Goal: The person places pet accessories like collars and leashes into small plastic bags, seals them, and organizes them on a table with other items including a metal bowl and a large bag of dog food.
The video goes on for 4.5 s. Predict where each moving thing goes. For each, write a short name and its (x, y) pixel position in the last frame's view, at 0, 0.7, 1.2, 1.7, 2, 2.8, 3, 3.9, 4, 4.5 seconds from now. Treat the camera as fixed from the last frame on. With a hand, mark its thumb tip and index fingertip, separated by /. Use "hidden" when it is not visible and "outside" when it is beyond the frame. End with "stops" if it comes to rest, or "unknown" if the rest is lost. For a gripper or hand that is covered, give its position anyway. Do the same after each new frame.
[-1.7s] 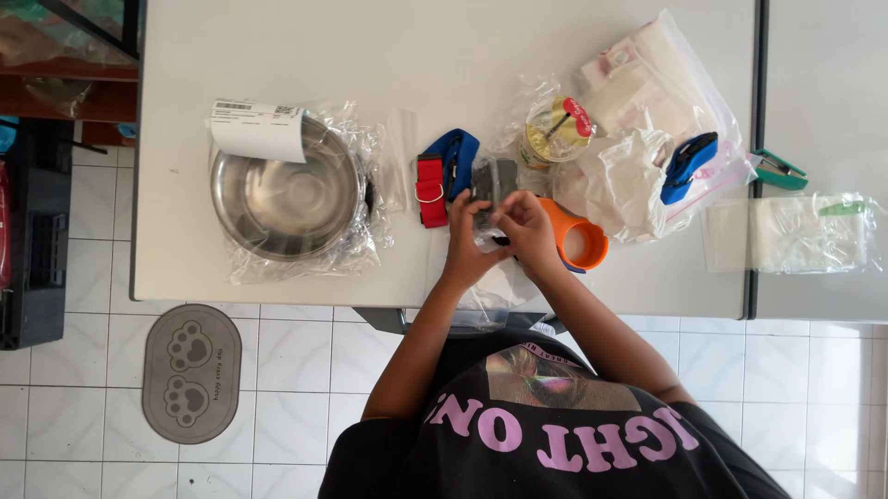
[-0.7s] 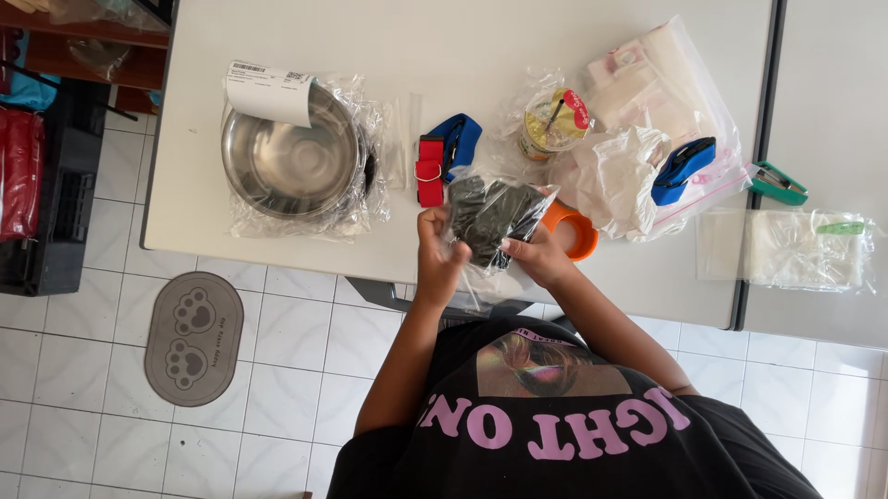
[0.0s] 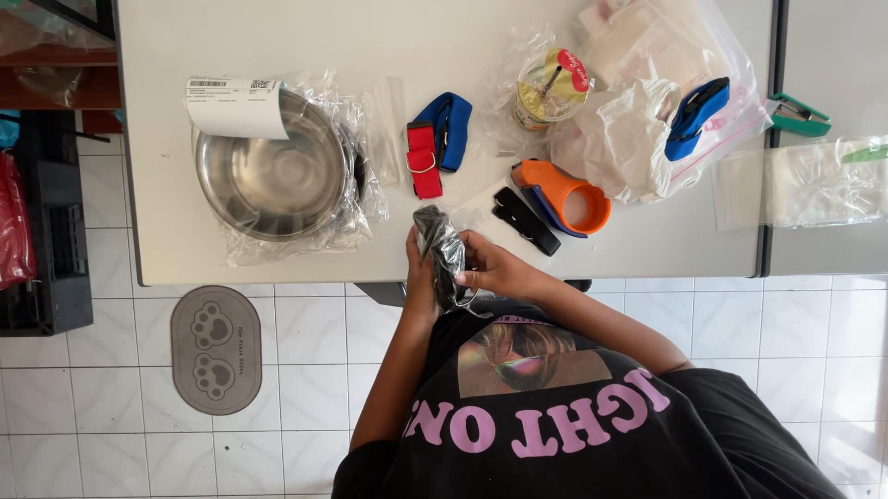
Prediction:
olive green collar in clear bag: (440, 255) (422, 153) (423, 137) (405, 157) stops
wide black collar with metal ring: hidden (555, 225) (614, 235) (582, 252) (528, 241) (488, 155) stops
narrow black buckle collar: (526, 220) (526, 220) (526, 220) (526, 220) (526, 220) (492, 210) (497, 208) (837, 286) (887, 295) outside
small clear plastic bag: hidden (483, 236) (483, 236) (484, 231) (471, 212) (460, 205) (474, 212) (679, 263) (716, 255) (792, 208)
left hand: (433, 244)/(419, 223) (446, 174)/(387, 144) (463, 176)/(423, 138) (473, 212)/(465, 206) (452, 199)/(442, 190) (426, 211)/(418, 198) (435, 213)/(425, 198) (700, 238)/(701, 220) (741, 231)/(739, 216) (803, 180)/(798, 167)
right hand: (456, 278)/(444, 248) (552, 216)/(541, 196) (623, 220)/(608, 205) (585, 243)/(576, 225) (522, 239)/(529, 215) (501, 238)/(497, 202) (512, 221)/(507, 192) (742, 259)/(737, 233) (783, 266)/(776, 241) (887, 288)/(870, 268)

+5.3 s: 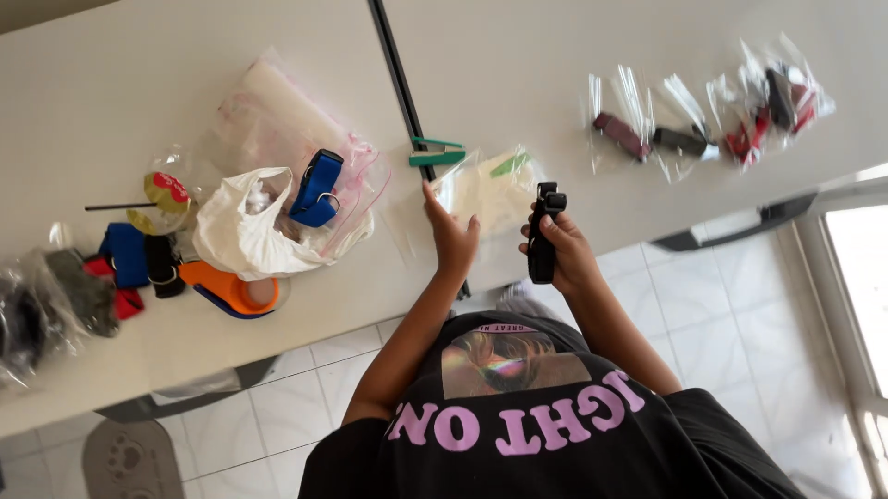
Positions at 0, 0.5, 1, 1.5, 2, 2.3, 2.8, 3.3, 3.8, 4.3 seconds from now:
narrow black buckle collar: (544, 233) (592, 189) (607, 191) (632, 182) (585, 203) (549, 208) (549, 202) (595, 182) (585, 189) (571, 179)
small clear plastic bag: (479, 201) hidden hidden hidden hidden hidden hidden hidden hidden (499, 198)
left hand: (475, 216)/(424, 181) (589, 190)/(584, 183) (541, 159)/(545, 153) (586, 182)/(591, 188) (554, 191)/(548, 179) (533, 202)/(537, 168) (552, 212)/(517, 168) (584, 202)/(570, 166) (568, 189)/(548, 157) (492, 213)/(477, 198)
right hand: (546, 217)/(536, 207) (589, 187)/(587, 170) (656, 176)/(649, 167) (659, 141)/(640, 135) (602, 174)/(578, 187) (549, 195)/(530, 194) (557, 199)/(536, 201) (591, 187)/(569, 175) (586, 177)/(570, 179) (567, 166)/(552, 171)

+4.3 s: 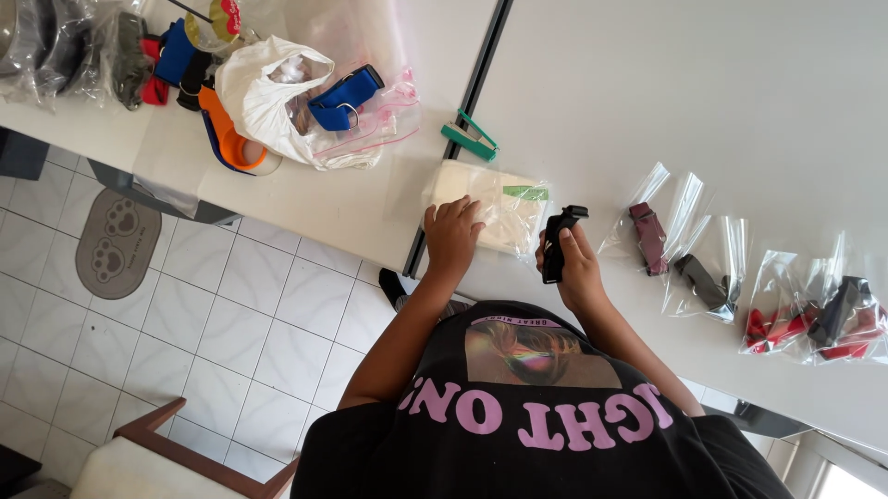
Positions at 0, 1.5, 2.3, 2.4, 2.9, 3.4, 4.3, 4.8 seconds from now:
narrow black buckle collar: (558, 243) (485, 260) (466, 258) (466, 258) (479, 258) (493, 235) (481, 223) (506, 231)
small clear plastic bag: (497, 218) (484, 211) (439, 233) (442, 229) (458, 233) (455, 197) (483, 203) (507, 211)
left hand: (482, 226)/(477, 203) (470, 214)/(461, 216) (439, 232)/(458, 218) (438, 226)/(455, 211) (458, 222)/(456, 216) (472, 223)/(467, 220) (469, 224)/(476, 210) (489, 256)/(509, 216)
right hand: (566, 230)/(552, 226) (492, 245)/(484, 239) (478, 240)/(465, 232) (476, 241)/(468, 233) (481, 244)/(482, 238) (484, 231)/(497, 233) (490, 233)/(493, 216) (504, 262)/(520, 246)

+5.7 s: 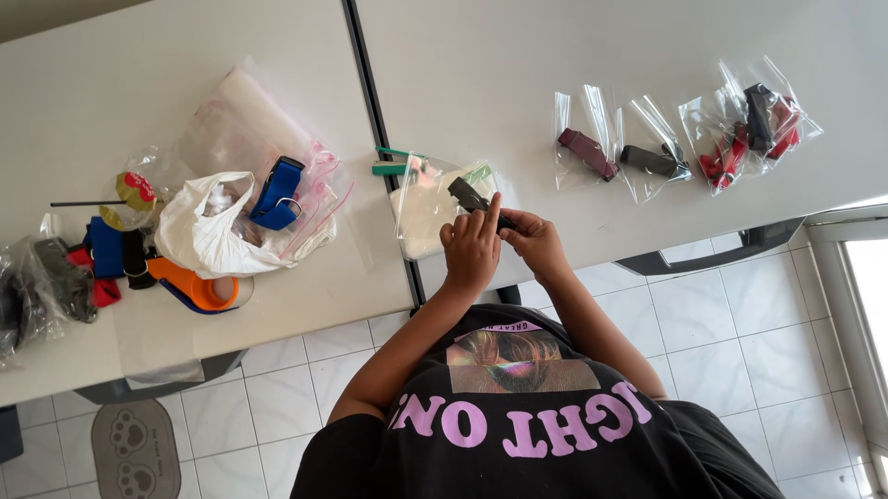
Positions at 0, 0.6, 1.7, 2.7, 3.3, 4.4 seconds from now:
narrow black buckle collar: (479, 204) (529, 191) (495, 207) (501, 178) (487, 181) (451, 211)
small clear plastic bag: (451, 197) (509, 169) (482, 195) (480, 148) (467, 161) (435, 202)
left hand: (496, 231)/(494, 194) (541, 228)/(538, 200) (495, 216)/(456, 200) (507, 194)/(483, 173) (513, 205)/(518, 196) (467, 255)/(464, 267)
right hand: (502, 230)/(498, 213) (546, 231)/(549, 214) (518, 228)/(504, 207) (523, 200)/(516, 171) (524, 197)/(513, 187) (471, 232)/(461, 226)

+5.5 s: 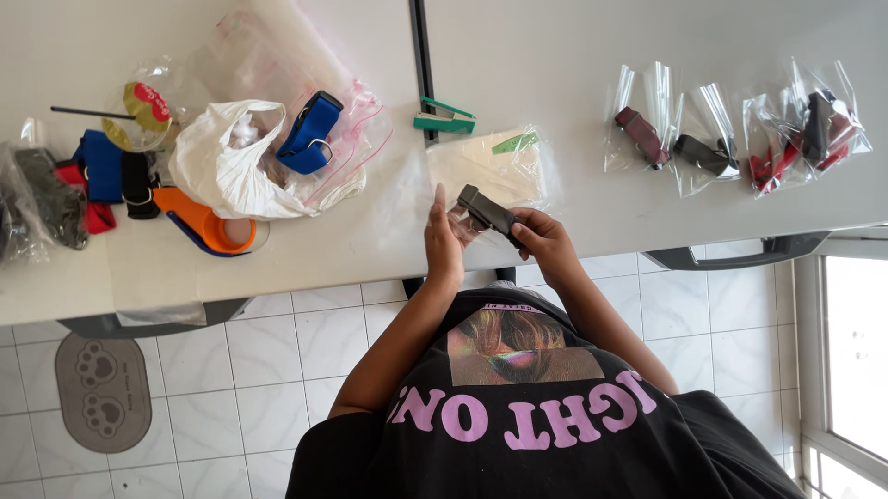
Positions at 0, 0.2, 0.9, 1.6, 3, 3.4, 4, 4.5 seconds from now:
narrow black buckle collar: (493, 218) (519, 220) (576, 200) (549, 226) (562, 229) (553, 226) (570, 220) (575, 197)
small clear plastic bag: (455, 205) (430, 188) (426, 137) stops
left hand: (435, 204)/(442, 186) (435, 188)/(445, 175) (528, 246)/(515, 218) (541, 218)/(550, 189) (525, 197)/(525, 189) (546, 214)/(544, 203) (552, 220)/(562, 201) (561, 229)/(562, 181)
right hand: (516, 227)/(509, 217) (547, 226)/(535, 219) (597, 221)/(586, 205) (566, 235)/(571, 226) (601, 252)/(591, 249) (572, 228)/(563, 226) (590, 212)/(584, 208) (580, 201)/(564, 187)

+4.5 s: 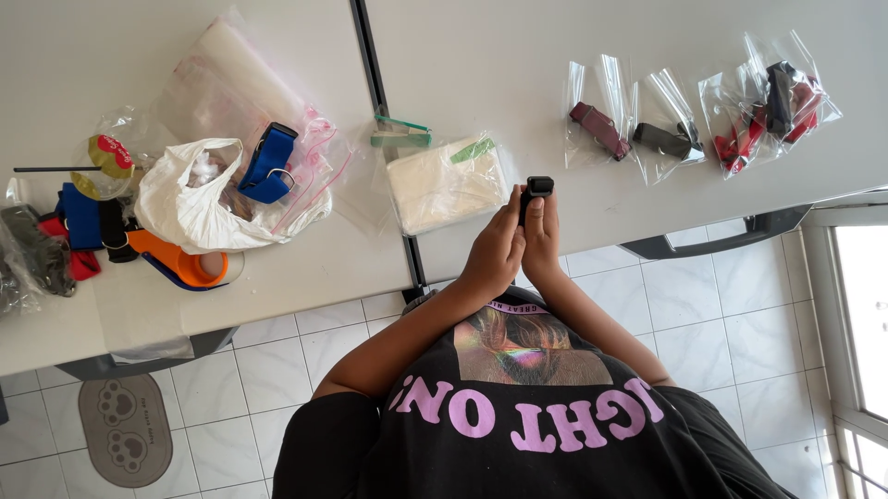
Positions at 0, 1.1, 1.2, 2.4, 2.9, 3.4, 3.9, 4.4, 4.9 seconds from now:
narrow black buckle collar: (533, 198) (536, 167) (529, 178) (526, 184) (507, 202) (489, 208) (487, 216) (484, 229) (480, 223)
left hand: (521, 232)/(513, 185) (455, 200)/(452, 190) (455, 198)/(448, 191) (485, 188)/(476, 193) (476, 197)/(465, 197) (453, 192)/(447, 190) (453, 191)/(454, 184) (449, 202)/(447, 197) (465, 213)/(462, 208)
right hand: (540, 201)/(525, 189) (534, 154)/(527, 161) (525, 169)/(524, 174) (525, 183)/(530, 173) (508, 213)/(514, 198) (493, 220)/(494, 207) (496, 228)/(490, 213) (489, 241)/(494, 229) (486, 234)/(486, 221)

